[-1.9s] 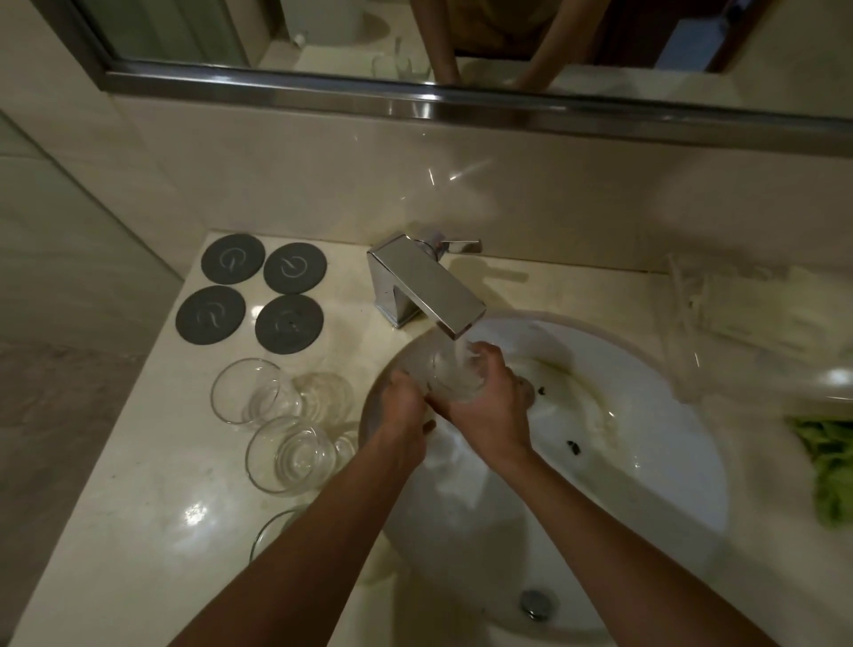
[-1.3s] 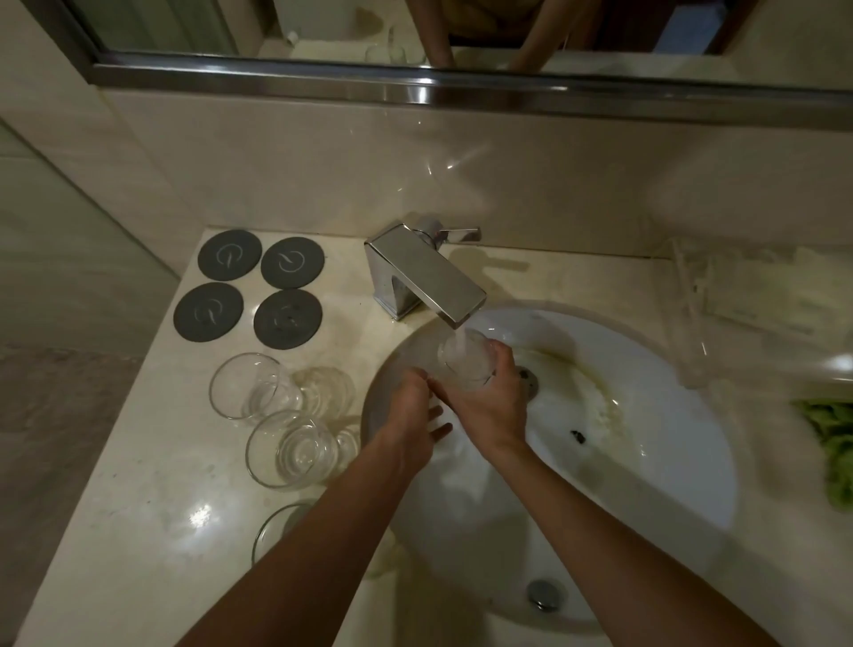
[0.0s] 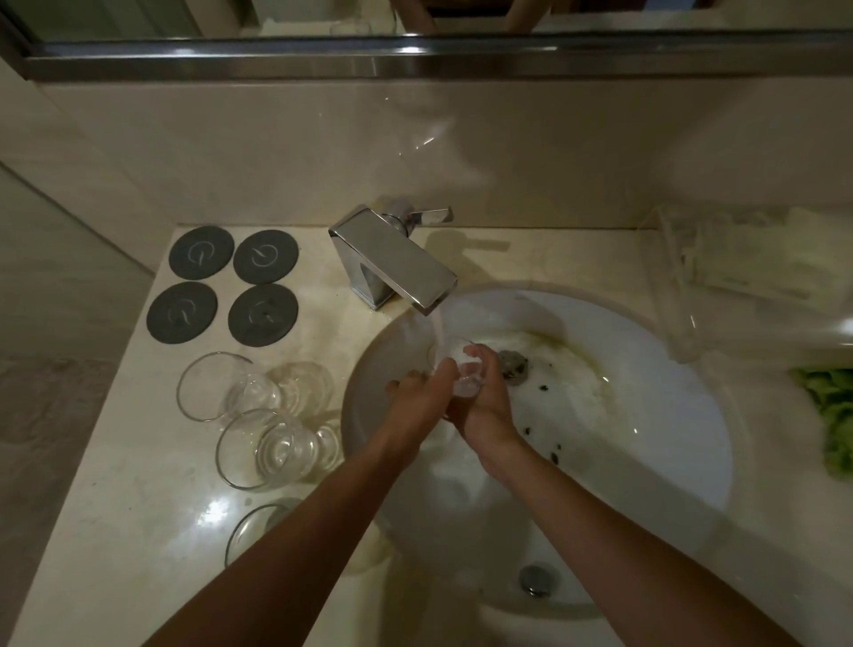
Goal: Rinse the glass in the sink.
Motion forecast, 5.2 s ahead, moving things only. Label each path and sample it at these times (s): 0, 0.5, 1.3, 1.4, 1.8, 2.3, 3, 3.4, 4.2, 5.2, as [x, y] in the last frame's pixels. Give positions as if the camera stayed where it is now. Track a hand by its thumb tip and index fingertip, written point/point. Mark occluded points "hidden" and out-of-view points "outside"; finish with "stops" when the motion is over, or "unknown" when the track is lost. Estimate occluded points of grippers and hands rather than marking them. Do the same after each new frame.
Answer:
clear drinking glass: [460, 380] [454, 367] [464, 362] [469, 369] [458, 351] [446, 358] [464, 364] [469, 370] [453, 344] [425, 347]
left hand: [448, 361]/[445, 379] [425, 345]/[427, 355] [474, 397]/[488, 370] [464, 400]/[484, 386] [452, 394]/[482, 372] [418, 387]/[443, 373] [445, 409]/[473, 383] [422, 401]/[451, 368] [454, 359]/[455, 337] [423, 362]/[432, 327]
right hand: [441, 380]/[455, 355] [426, 398]/[455, 336] [453, 368]/[456, 325] [452, 372]/[453, 324] [450, 390]/[457, 320] [429, 395]/[452, 325] [462, 402]/[466, 330] [460, 404]/[462, 334] [451, 382]/[461, 311] [435, 361]/[416, 367]

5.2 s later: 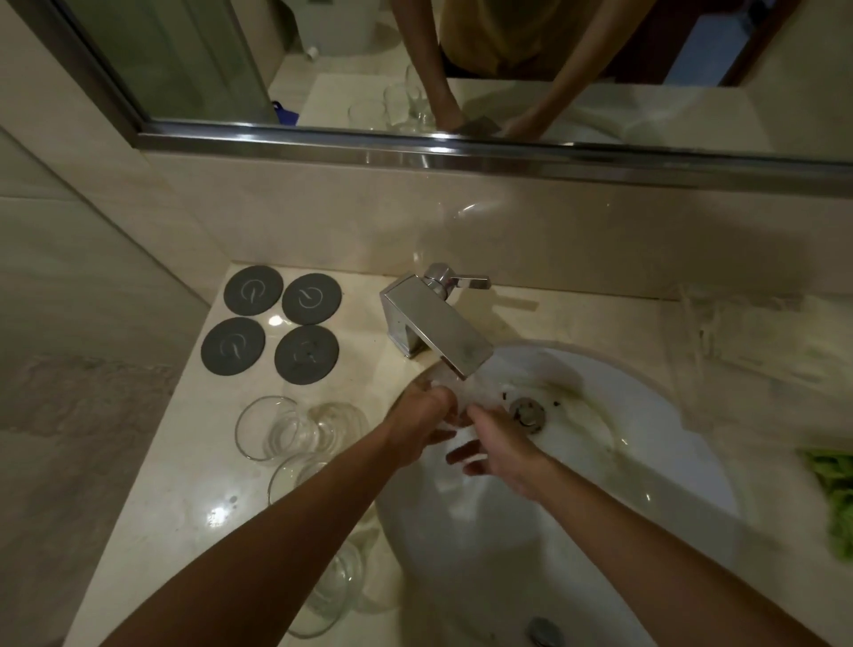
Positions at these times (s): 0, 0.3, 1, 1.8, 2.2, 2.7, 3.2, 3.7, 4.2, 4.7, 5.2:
clear drinking glass: [454, 399] [465, 409] [477, 409] [471, 403] [462, 383] [466, 385] [464, 392] [473, 383] [487, 391] [488, 390] [466, 394]
left hand: [453, 413]/[462, 380] [454, 412]/[467, 412] [470, 388]/[458, 393] [465, 372]/[475, 400] [477, 392]/[450, 354] [494, 394]/[465, 355] [486, 388]/[471, 386] [490, 381]/[464, 351] [497, 373]/[483, 365] [467, 376]/[480, 380] [434, 405]/[450, 413]
right hand: [463, 413]/[444, 416] [436, 434]/[465, 378] [499, 389]/[469, 412] [489, 371]/[475, 370] [499, 350]/[455, 365] [494, 354]/[455, 368] [490, 355]/[471, 359] [503, 354]/[466, 366] [512, 373]/[482, 380] [514, 371]/[488, 378] [428, 410]/[472, 369]

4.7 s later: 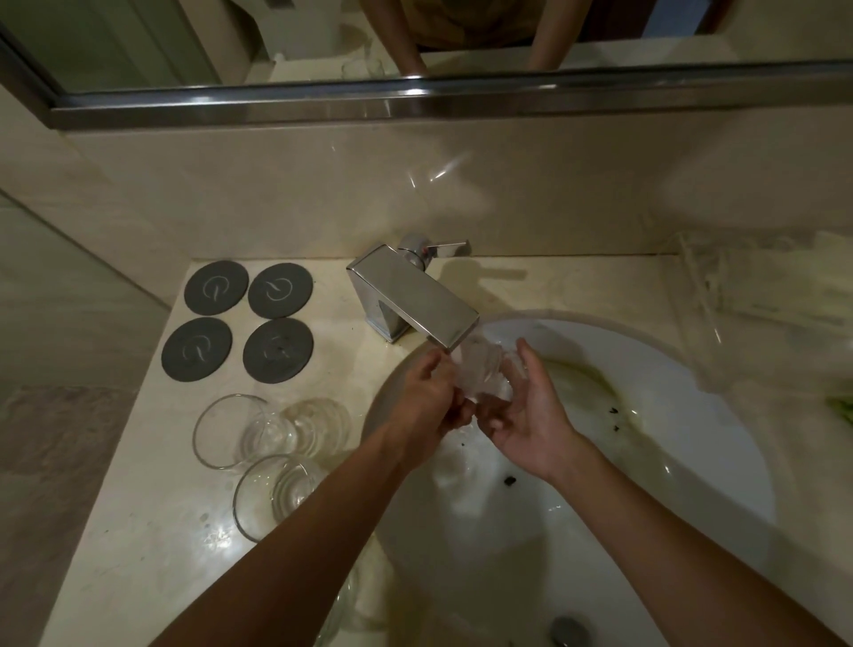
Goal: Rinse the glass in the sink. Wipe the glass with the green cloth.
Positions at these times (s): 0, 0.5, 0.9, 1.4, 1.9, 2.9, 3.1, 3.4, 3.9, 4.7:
clear drinking glass: [481, 370] [456, 376] [450, 373] [461, 377] [467, 366] [466, 506] [411, 603] outside outside outside
green cloth: [844, 410] [844, 410] [844, 410] [844, 410] [844, 410] [844, 410] [844, 410] [844, 410] [844, 410] [771, 418]
left hand: [457, 356]/[471, 359] [423, 391]/[442, 399] [405, 375]/[421, 367] [396, 358]/[411, 360] [456, 278]/[458, 244] [382, 410]/[378, 372] [331, 511]/[333, 469] [315, 554]/[322, 513] [382, 521]/[393, 491] [846, 503]/[814, 489]
right hand: [508, 345]/[480, 358] [415, 395]/[461, 346] [416, 397]/[458, 352] [419, 401]/[461, 350] [428, 386]/[471, 336] [466, 465]/[480, 476] outside/[424, 534] outside/[367, 594] outside/[436, 560] outside

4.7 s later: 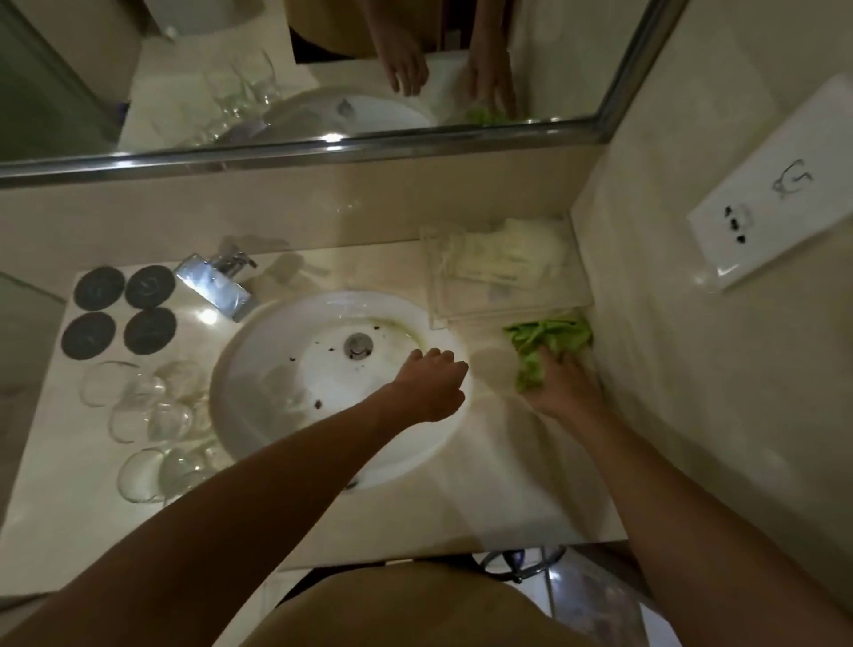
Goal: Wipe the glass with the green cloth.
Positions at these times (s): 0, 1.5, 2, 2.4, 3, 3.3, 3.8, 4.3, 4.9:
clear drinking glass: [184, 474] [184, 474] [197, 482] [216, 447] [239, 411] [239, 408] [239, 396] [243, 417] [231, 408]
green cloth: [546, 344] [331, 416] [360, 435] [403, 403] [428, 373] [433, 382] [410, 409] [412, 402] [361, 406]
left hand: [450, 380]/[447, 376] [224, 521]/[205, 454] [243, 506]/[208, 473] [264, 449]/[212, 413] [270, 393]/[227, 370] [243, 377]/[237, 383] [223, 378]/[256, 407] [245, 382]/[247, 383] [244, 363]/[250, 372]
right hand: [518, 389]/[541, 347] [254, 432]/[264, 426] [267, 457]/[314, 419] [330, 424]/[367, 391] [405, 382]/[396, 364] [348, 406]/[385, 409] [362, 357]/[402, 374] [339, 394]/[357, 402] [275, 369]/[272, 408]

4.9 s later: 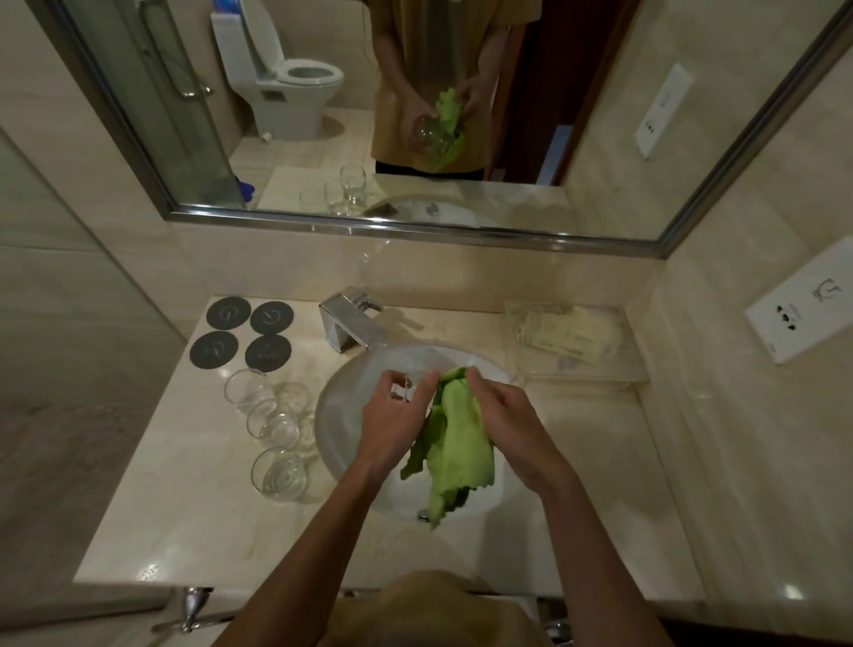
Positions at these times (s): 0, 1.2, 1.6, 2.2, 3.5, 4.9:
clear drinking glass: [420, 398] [413, 394] [408, 380] [419, 381] [410, 354] [412, 344]
green cloth: [453, 440] [440, 414] [443, 424] [435, 405] [437, 389] [439, 379]
left hand: [432, 365]/[416, 379] [422, 350]/[421, 369] [408, 345]/[413, 363] [419, 339]/[429, 354] [399, 323]/[416, 342] [405, 320]/[417, 337]
right hand: [469, 369]/[451, 402] [418, 410]/[428, 358] [437, 365]/[419, 360] [401, 422]/[428, 353] [419, 363]/[443, 325] [422, 348]/[438, 327]

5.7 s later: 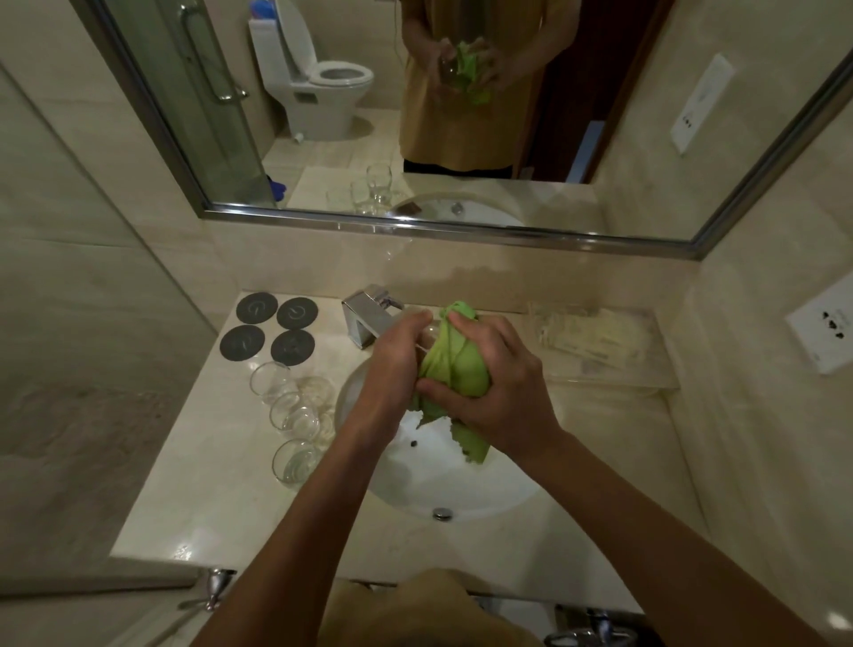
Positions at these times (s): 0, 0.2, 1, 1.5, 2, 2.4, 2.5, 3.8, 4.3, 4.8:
clear drinking glass: [431, 341] [428, 341] [464, 343] [455, 356] [441, 355] [429, 362] [431, 356] [423, 353] [433, 365] [435, 373]
green cloth: [454, 370] [467, 399] [490, 380] [484, 373] [489, 394] [461, 389] [456, 372] [448, 367] [497, 416] [479, 418]
left hand: [425, 305]/[441, 334] [436, 312]/[436, 339] [433, 326]/[456, 343] [430, 322]/[453, 348] [437, 322]/[437, 344] [421, 323]/[421, 345] [414, 325]/[418, 345] [402, 315]/[405, 340] [420, 328]/[421, 347] [416, 325]/[426, 338]
right hand: [421, 376]/[454, 314] [452, 324]/[445, 342] [503, 339]/[491, 312] [453, 383]/[472, 309] [443, 403]/[443, 318] [426, 420]/[444, 325] [435, 416]/[442, 328] [429, 410]/[426, 322] [437, 388]/[424, 350] [430, 399]/[451, 438]

